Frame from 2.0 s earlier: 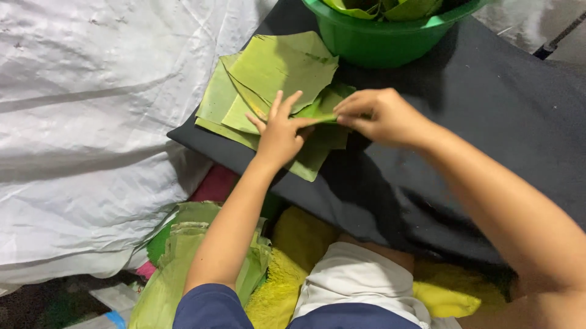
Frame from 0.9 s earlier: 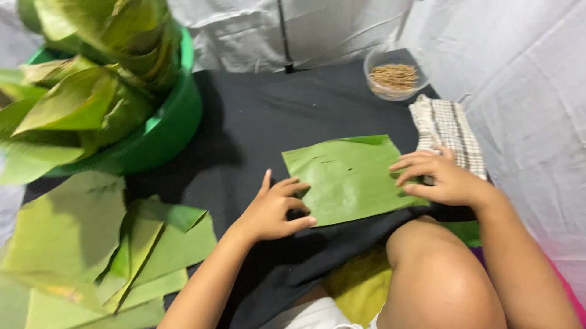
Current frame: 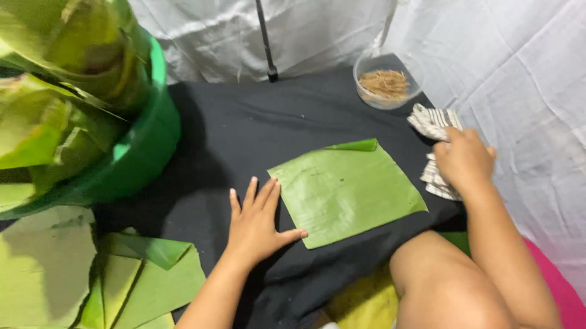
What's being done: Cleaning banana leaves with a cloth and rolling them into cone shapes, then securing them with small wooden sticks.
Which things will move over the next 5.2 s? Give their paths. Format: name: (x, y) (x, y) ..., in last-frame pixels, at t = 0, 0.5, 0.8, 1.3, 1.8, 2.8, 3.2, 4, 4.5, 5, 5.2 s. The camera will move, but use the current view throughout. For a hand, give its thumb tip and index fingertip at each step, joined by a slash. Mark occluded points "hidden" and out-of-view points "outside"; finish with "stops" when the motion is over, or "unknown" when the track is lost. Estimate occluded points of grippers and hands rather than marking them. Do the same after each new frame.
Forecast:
banana leaf piece with small slits: (346, 192) (346, 192) (346, 192) (346, 192) (346, 192) (328, 201) (313, 205) (334, 183) stops
checkered cloth: (440, 146) (303, 210) (334, 188) (333, 186) (373, 177) (441, 158) (441, 158) (425, 157) (290, 195) (339, 150) (343, 148)
left hand: (305, 236)/(274, 184) (285, 238)/(271, 196) (303, 239)/(273, 187) (304, 234)/(277, 189) (301, 234)/(275, 187) (247, 188)/(254, 184) (250, 190)/(263, 189) (301, 228)/(273, 187) (298, 225)/(269, 188) stops
right hand: (442, 146)/(448, 132) (288, 222)/(278, 185) (322, 184)/(309, 157) (326, 174)/(320, 157) (380, 177)/(357, 161) (393, 169)/(385, 172) (371, 178)/(373, 134) (431, 164)/(427, 152) (289, 200)/(285, 189) (337, 155)/(324, 136) (348, 141)/(337, 130)

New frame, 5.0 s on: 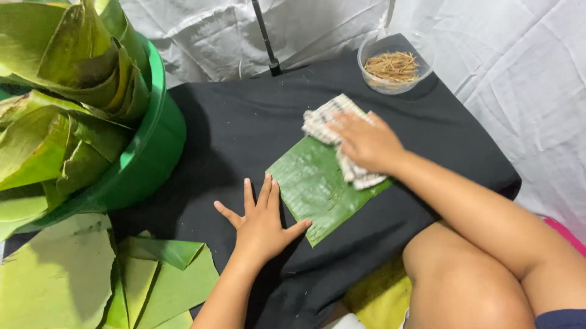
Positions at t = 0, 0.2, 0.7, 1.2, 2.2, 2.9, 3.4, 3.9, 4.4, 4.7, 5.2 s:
banana leaf piece with small slits: (325, 181) (325, 181) (325, 181) (340, 183) (332, 201) (326, 174) (310, 191) (302, 183) (287, 200) (311, 197) (291, 221)
checkered cloth: (346, 139) (350, 136) (346, 165) (443, 126) (450, 141) stops
left hand: (305, 222)/(273, 186) (305, 223)/(272, 186) (302, 225)/(271, 187) (318, 244)/(316, 208) (276, 186)/(274, 185) (285, 201)/(280, 185) (291, 197)/(295, 200) (290, 200)/(275, 185) (300, 203)/(290, 162) (302, 218)/(303, 184) (293, 191)/(309, 200)
right hand: (345, 144)/(330, 125) (356, 128)/(344, 118) (353, 167)/(330, 152) (425, 143)/(405, 123) (366, 86)/(371, 75) (366, 123)/(363, 105) (349, 129)/(347, 126) (338, 163)/(334, 152) (330, 183)/(318, 178) (344, 177)/(327, 185) (327, 184)/(315, 170)

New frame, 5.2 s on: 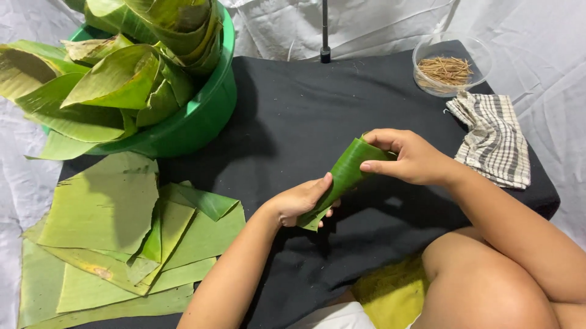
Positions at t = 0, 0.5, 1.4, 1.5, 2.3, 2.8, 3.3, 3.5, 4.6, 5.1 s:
banana leaf piece with small slits: (346, 175) (347, 165) (353, 158) (352, 162) (352, 160) (354, 155) (370, 175) (370, 173) (358, 169) (316, 124)
left hand: (330, 170)/(340, 184) (326, 169)/(341, 175) (328, 165)/(341, 172) (324, 165)/(342, 183) (328, 166)/(342, 171) (341, 186)/(329, 163) (334, 184)/(326, 184) (326, 187)/(330, 176) (323, 170)/(299, 141) (287, 153)/(271, 143)
right hand: (364, 166)/(354, 153) (365, 163)/(355, 151) (353, 165)/(357, 165) (354, 172)/(353, 169) (349, 174)/(350, 168) (370, 139)/(379, 157) (381, 136)/(389, 123) (378, 138)/(379, 135) (383, 133)/(376, 126) (369, 135)/(374, 119)

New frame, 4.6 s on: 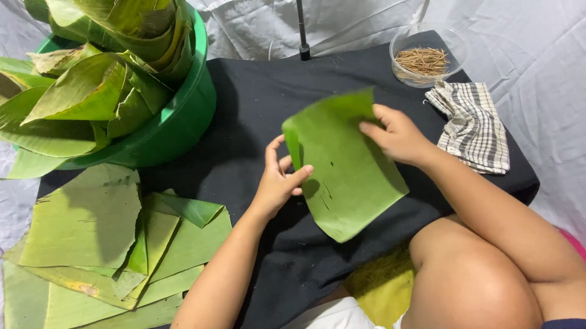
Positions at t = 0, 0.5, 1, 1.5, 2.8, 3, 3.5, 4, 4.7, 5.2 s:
banana leaf piece with small slits: (343, 164) (299, 121) (327, 160) (332, 164) (335, 153) (337, 165) (339, 163) stops
left hand: (307, 167)/(283, 140) (272, 152)/(255, 143) (295, 166)/(286, 155) (330, 189)/(274, 142) (321, 194)/(310, 142) (313, 192)/(318, 151) (311, 190)/(311, 166) (323, 197)/(323, 185) (320, 195)/(312, 174) (330, 207)/(309, 215)
right hand: (366, 127)/(358, 120) (352, 130)/(357, 114) (373, 124)/(355, 121) (346, 139)/(367, 119) (356, 169)/(345, 168) (341, 180)/(334, 181) (359, 142)/(345, 158) (367, 175)/(342, 163) (351, 148)/(348, 148) (378, 141)/(353, 142)

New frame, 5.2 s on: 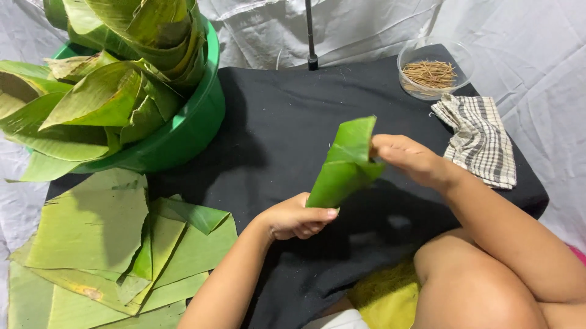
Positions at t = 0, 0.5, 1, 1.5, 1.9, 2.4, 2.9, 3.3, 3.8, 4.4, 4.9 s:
banana leaf piece with small slits: (346, 164) (338, 166) (352, 157) (355, 141) (364, 59) (376, 60) stops
small wooden stick: hidden hidden hidden hidden hidden hidden (417, 78) (395, 75) (382, 89) (392, 85) (389, 90)
left hand: (337, 213)/(315, 220) (311, 171)/(339, 184) (332, 184)/(335, 170) (324, 168)/(338, 175) (351, 94)/(369, 97) (365, 89)/(385, 94) stops
right hand: (386, 148)/(360, 148) (340, 201)/(336, 173) (347, 190)/(348, 163) (383, 131)/(386, 106) (432, 74)/(428, 66) (420, 99)/(419, 96) (422, 83)/(420, 79) (397, 83)/(398, 76) (393, 85)/(394, 81) (395, 91)/(392, 75) (402, 87)/(396, 88)

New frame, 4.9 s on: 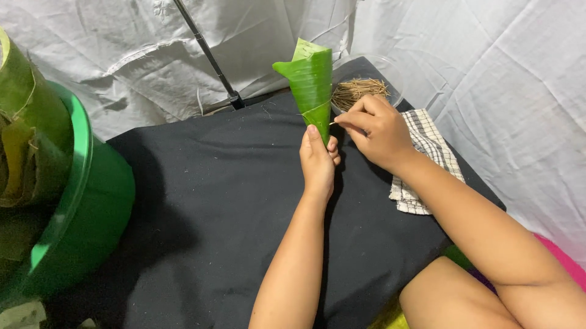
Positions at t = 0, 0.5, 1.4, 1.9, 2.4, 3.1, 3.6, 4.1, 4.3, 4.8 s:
banana leaf piece with small slits: (309, 88) (323, 85) (321, 87) (324, 84) (325, 83) (321, 82) (315, 86) stops
left hand: (307, 123)/(328, 128) (316, 123)/(334, 130) (317, 127)/(335, 124) (318, 124)/(338, 125) (320, 124)/(337, 126) (321, 126)/(332, 114) (319, 124)/(334, 122) (315, 123)/(333, 126) stops
right hand: (345, 118)/(339, 120) (346, 116)/(341, 125) (347, 124)/(345, 106) (342, 123)/(347, 108) (350, 114)/(345, 116) (344, 117)/(342, 119) (385, 93)/(382, 88) (362, 118)/(362, 112) (361, 117)/(361, 112) (360, 91)/(358, 84)

